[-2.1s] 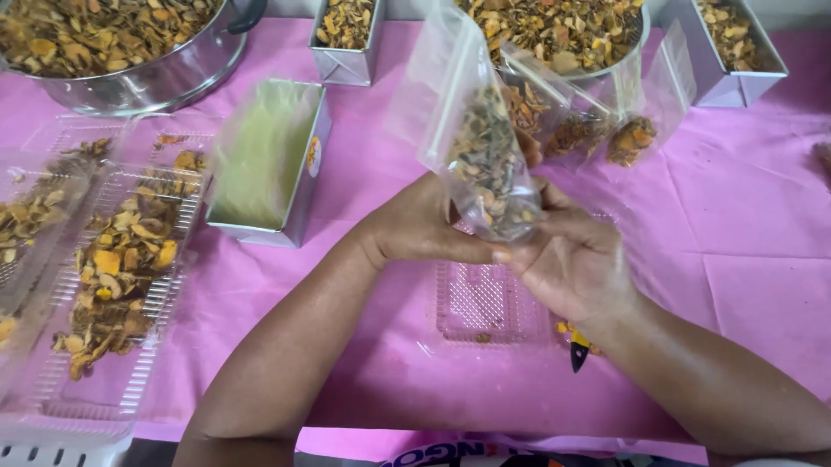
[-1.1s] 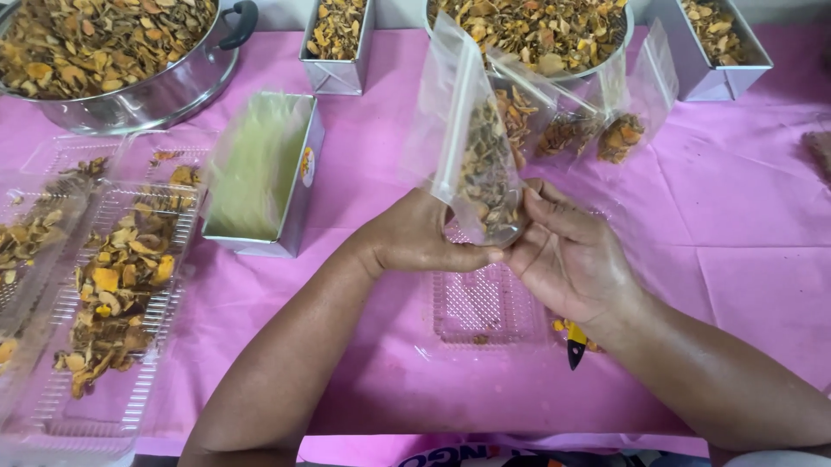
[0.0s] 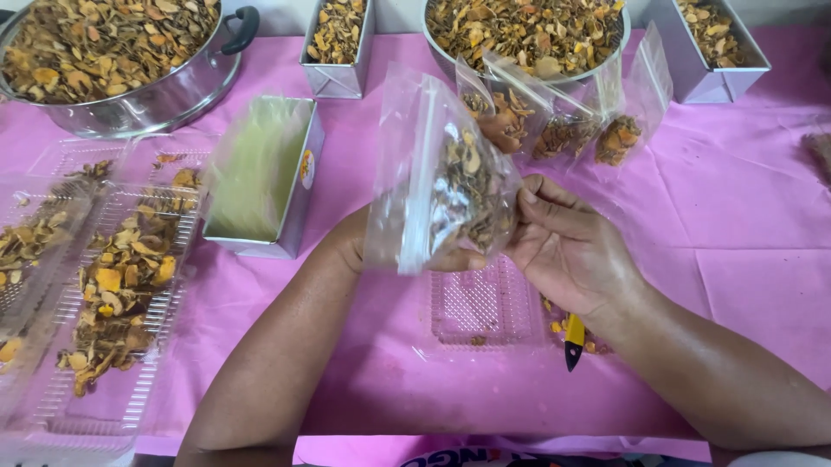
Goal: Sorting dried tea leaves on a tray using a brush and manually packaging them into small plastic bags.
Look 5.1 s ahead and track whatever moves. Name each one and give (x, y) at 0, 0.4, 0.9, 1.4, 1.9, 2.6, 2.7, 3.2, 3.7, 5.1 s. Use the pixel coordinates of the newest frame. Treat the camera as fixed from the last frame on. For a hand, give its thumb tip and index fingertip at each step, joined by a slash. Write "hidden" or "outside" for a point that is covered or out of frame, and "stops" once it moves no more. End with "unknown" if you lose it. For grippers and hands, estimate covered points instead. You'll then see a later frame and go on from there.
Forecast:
clear zip bag of dried tea: (452, 182) (438, 162) (424, 155) (404, 158) (410, 171) (564, 139) (554, 137) (572, 119) (570, 135) (504, 200)
left hand: (482, 267)/(497, 135) (477, 268)/(517, 206) (437, 233)/(479, 212) (407, 226)/(483, 108) (410, 228)/(496, 143) (479, 211)/(499, 186) (482, 200)/(491, 180) (481, 182)/(490, 166) (487, 194)/(488, 172) (487, 184)/(482, 178)
right hand: (524, 200)/(516, 195) (522, 205)/(513, 202) (517, 202)/(494, 206) (495, 233)/(472, 211) (526, 202)/(514, 232) (611, 138)/(664, 135) (603, 147)/(658, 106) (608, 150)/(622, 121) (605, 140)/(622, 144) (527, 196)/(515, 165)

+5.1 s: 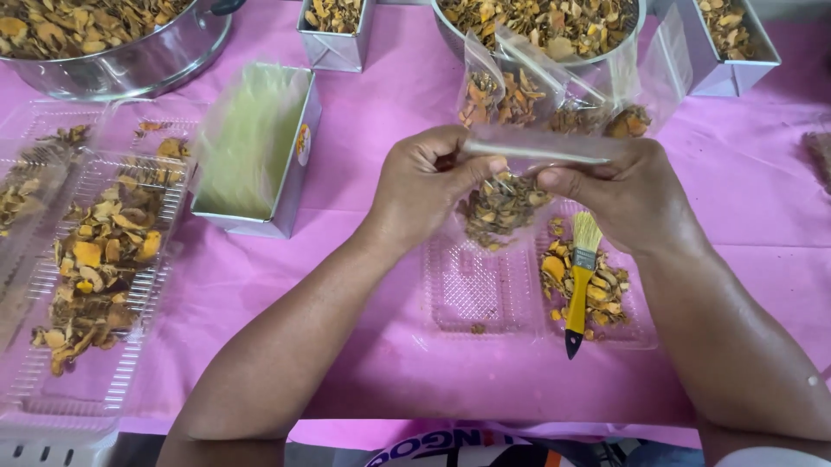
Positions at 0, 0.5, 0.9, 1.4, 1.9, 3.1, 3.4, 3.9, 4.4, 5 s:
clear zip bag of dried tea: (517, 182) (531, 178) (562, 172) (735, 186) (547, 190) (529, 222) (519, 211) outside (702, 105) (694, 131)
left hand: (500, 163)/(495, 157) (505, 164)/(502, 151) (511, 162)/(506, 135) (525, 181)/(534, 152) (514, 166)/(519, 154) (521, 184)/(544, 168) (505, 173)/(509, 166) (515, 242)/(533, 206) (471, 283)/(474, 257) (459, 270)/(476, 263)
right hand: (541, 177)/(529, 145) (534, 186)/(511, 155) (558, 168)/(552, 149) (699, 140)/(682, 132) (559, 180)/(536, 149) (551, 199)/(552, 176) (582, 171)/(528, 175) outside (681, 121)/(718, 78) (716, 158)/(778, 94)

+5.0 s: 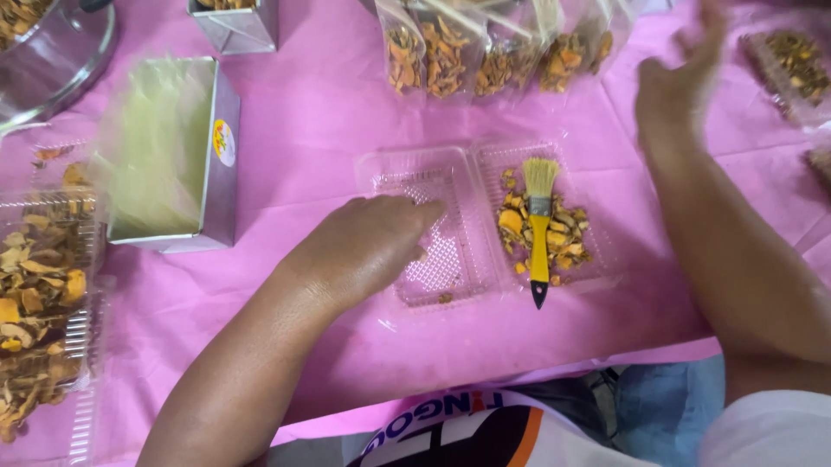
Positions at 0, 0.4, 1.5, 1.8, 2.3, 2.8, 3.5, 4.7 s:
yellow-handled brush: (539, 231) (542, 241) (614, 207) (573, 215) (548, 232) (598, 227) (615, 198) (624, 207)
small pile of dried tea pieces: (541, 235) (541, 235) (538, 258) (535, 263) stops
round orange dried slice: (510, 222) (510, 222) (510, 222) (510, 222) (513, 250) (509, 261) (509, 261) (459, 186)
left hand: (407, 249)/(424, 238) (438, 226)/(458, 217) (414, 322)/(475, 297) (402, 327)/(473, 298) (403, 328)/(478, 296) (403, 329)/(477, 296) (400, 330)/(471, 295) (448, 172)/(440, 141)
right hand: (649, 83)/(697, 5) (558, 287)/(513, 261) (581, 227)/(586, 204) (557, 217)/(561, 216) (533, 244)/(548, 241) (580, 234)/(589, 234) (572, 203)/(585, 196) (584, 207)/(573, 191)

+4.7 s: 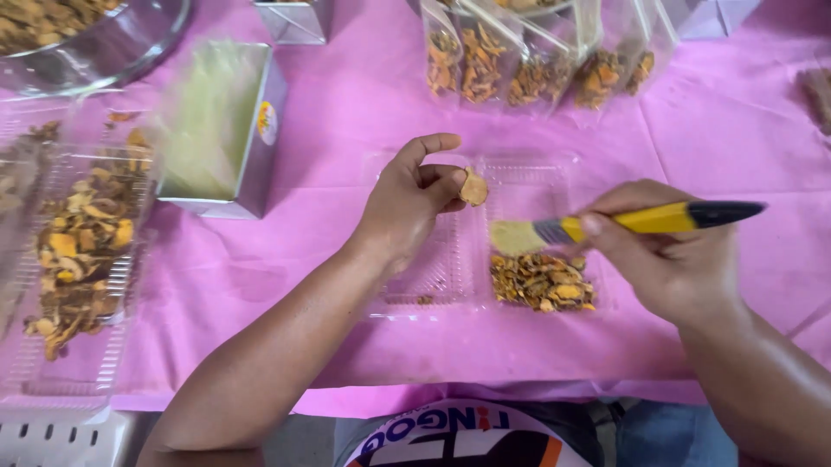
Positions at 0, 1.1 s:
yellow-handled brush: (623, 224) (705, 136)
left hand: (463, 174)/(461, 143) (526, 189)/(542, 188)
right hand: (586, 221)/(578, 204) (685, 114)/(692, 125)

